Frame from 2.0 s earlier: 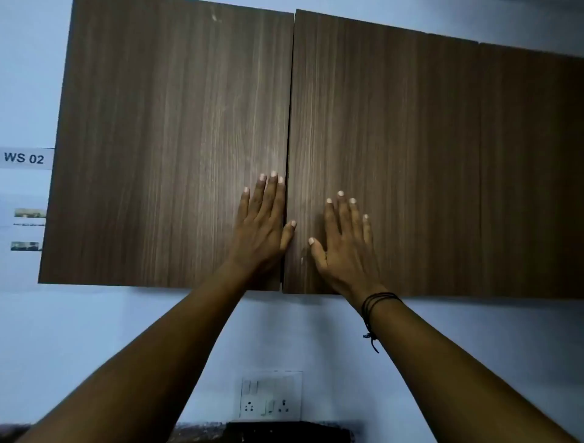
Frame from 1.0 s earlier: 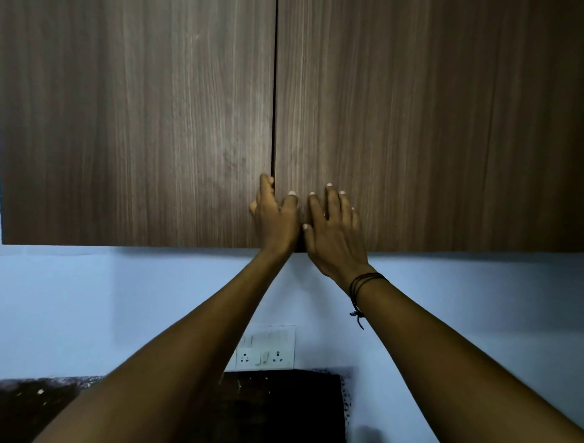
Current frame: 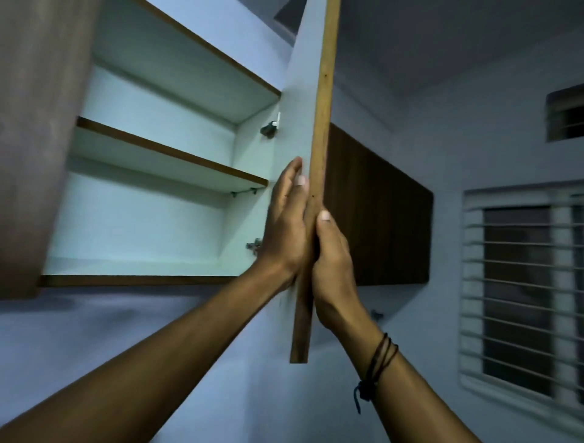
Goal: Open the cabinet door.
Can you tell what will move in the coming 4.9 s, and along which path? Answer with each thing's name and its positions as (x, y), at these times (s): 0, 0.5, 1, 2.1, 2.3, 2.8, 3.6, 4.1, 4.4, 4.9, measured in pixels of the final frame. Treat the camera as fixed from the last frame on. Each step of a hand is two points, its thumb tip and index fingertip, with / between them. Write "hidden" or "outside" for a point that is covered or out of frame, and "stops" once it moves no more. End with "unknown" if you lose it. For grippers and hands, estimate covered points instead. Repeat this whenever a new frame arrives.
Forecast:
wooden cabinet door, right-hinged: (308, 174) (348, 181) (357, 188) (245, 186) (245, 186) (245, 186) hidden hidden hidden hidden
wooden cabinet door, left-hinged: (38, 146) (38, 146) (38, 146) (38, 146) (38, 146) outside hidden hidden hidden hidden
left hand: (300, 179)/(302, 160) (414, 223)/(395, 193) (424, 236)/(406, 206) (45, 195)/(32, 147) (27, 206)/(14, 159) (32, 212)/(21, 167) outside unknown
right hand: (319, 214)/(293, 201) (428, 233)/(401, 233) (440, 243)/(422, 243) (82, 214)/(98, 186) (56, 216)/(75, 189) (43, 217)/(41, 199) outside unknown

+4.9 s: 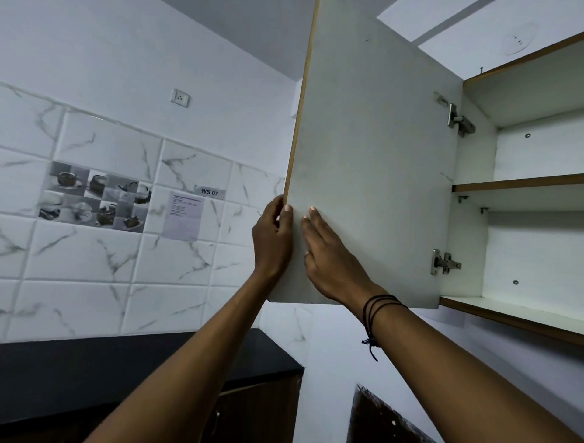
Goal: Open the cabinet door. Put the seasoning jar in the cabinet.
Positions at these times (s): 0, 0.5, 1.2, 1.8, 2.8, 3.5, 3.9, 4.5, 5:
wooden cabinet door, left-hinged: (370, 169) (341, 210) stops
grey-lidded jar of brown masala: hidden hidden outside outside outside outside outside (508, 385) (529, 291)
left hand: (287, 209)/(292, 198) (375, 274)/(380, 262) outside outside outside outside outside (476, 343)/(507, 357) (496, 267)/(522, 275)
right hand: (309, 247)/(305, 213) (384, 292)/(384, 260) outside outside outside outside outside (533, 383)/(519, 361) (559, 286)/(562, 285)

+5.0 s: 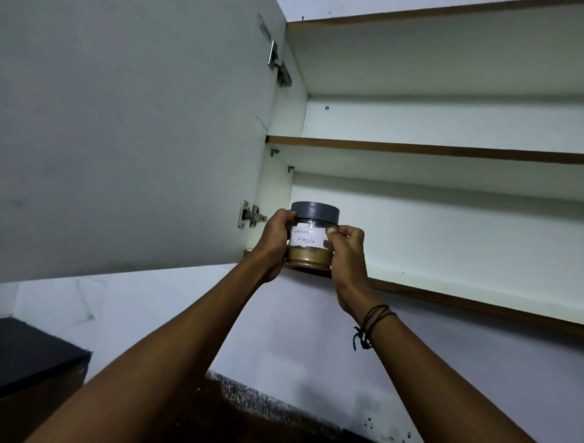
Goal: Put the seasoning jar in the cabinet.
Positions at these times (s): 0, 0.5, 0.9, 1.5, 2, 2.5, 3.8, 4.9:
grey-lidded jar of brown masala: (311, 236) (307, 225) (295, 226) (288, 233) stops
left hand: (291, 214)/(308, 222) (293, 209)/(290, 217) (279, 225)/(280, 218) (277, 230)/(282, 231) (281, 230)/(291, 225) (295, 338)/(301, 325) outside outside
right hand: (331, 230)/(332, 229) (321, 227)/(324, 221) (300, 238)/(301, 229) (289, 247)/(287, 244) (303, 243)/(299, 233) (298, 352)/(292, 331) outside outside

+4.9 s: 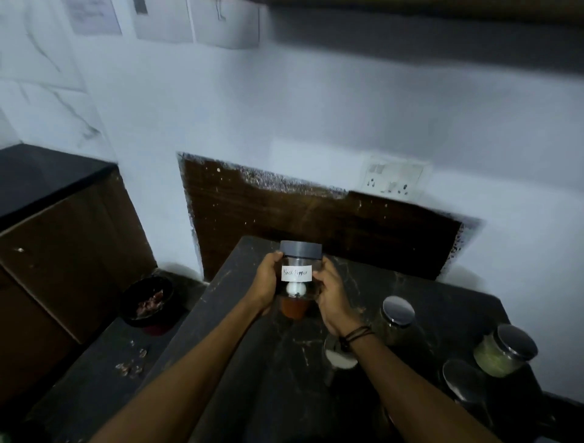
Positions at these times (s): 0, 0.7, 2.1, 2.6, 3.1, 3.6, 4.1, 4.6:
grey-lidded jar of black pepper: (299, 270) (330, 27) outside outside stops
steel-lidded jar of orange chilli powder: (294, 306) (294, 306) (294, 306) (294, 306) (294, 306) (293, 298) (295, 289) (300, 280)
left hand: (279, 255)/(298, 261) outside outside outside (319, 161)/(326, 158) (301, 275)/(300, 274) (287, 265)/(293, 271) (302, 255)/(302, 258)
right hand: (312, 272)/(307, 256) (356, 2)/outside outside outside (318, 171)/(314, 165) (291, 294)/(301, 274) (293, 292)/(312, 267) (319, 265)/(312, 260)

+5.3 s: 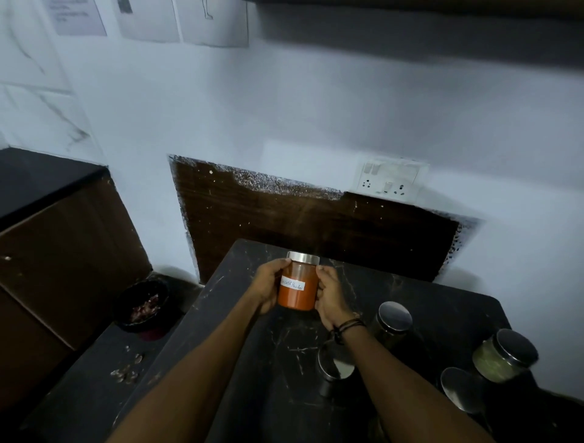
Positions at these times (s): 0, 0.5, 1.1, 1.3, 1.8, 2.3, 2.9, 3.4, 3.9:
steel-lidded jar of orange chilli powder: (298, 281) (322, 151) outside outside outside outside outside stops
left hand: (289, 262)/(295, 263) (310, 130)/(314, 132) outside outside outside outside outside (376, 160)/(391, 160) (342, 348)/(347, 348)
right hand: (316, 268)/(313, 266) (334, 151)/(330, 135) outside outside outside outside outside (377, 168)/(367, 160) (326, 380)/(346, 341)

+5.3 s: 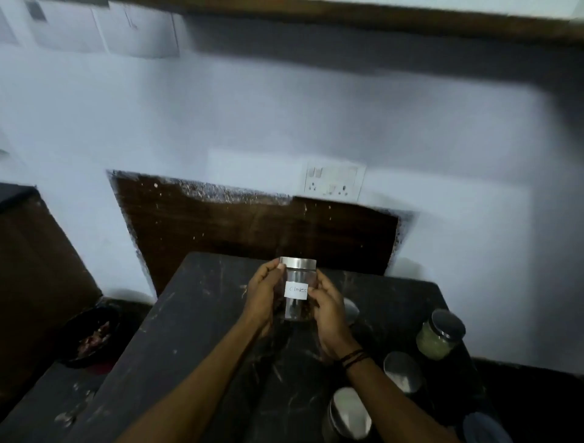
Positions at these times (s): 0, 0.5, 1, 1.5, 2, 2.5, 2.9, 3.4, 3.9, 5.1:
steel-lidded clear jar of cloves: (297, 289) (324, 82) outside outside outside outside outside hidden hidden hidden
steel-lidded jar of brown spice: (347, 416) (347, 416) (347, 416) (347, 416) (347, 416) (347, 416) (347, 416) (347, 416) (352, 418) (350, 370)
left hand: (281, 268)/(287, 263) (301, 74)/(303, 68) outside outside outside outside (339, 160)/(352, 153) (349, 365)/(356, 380) (341, 386)/(352, 388) (335, 353)/(341, 347)
right hand: (308, 289)/(302, 270) (346, 88)/(352, 81) outside outside outside outside (346, 167)/(342, 153) (344, 382)/(350, 361) (330, 429)/(351, 373) (364, 357)/(345, 348)

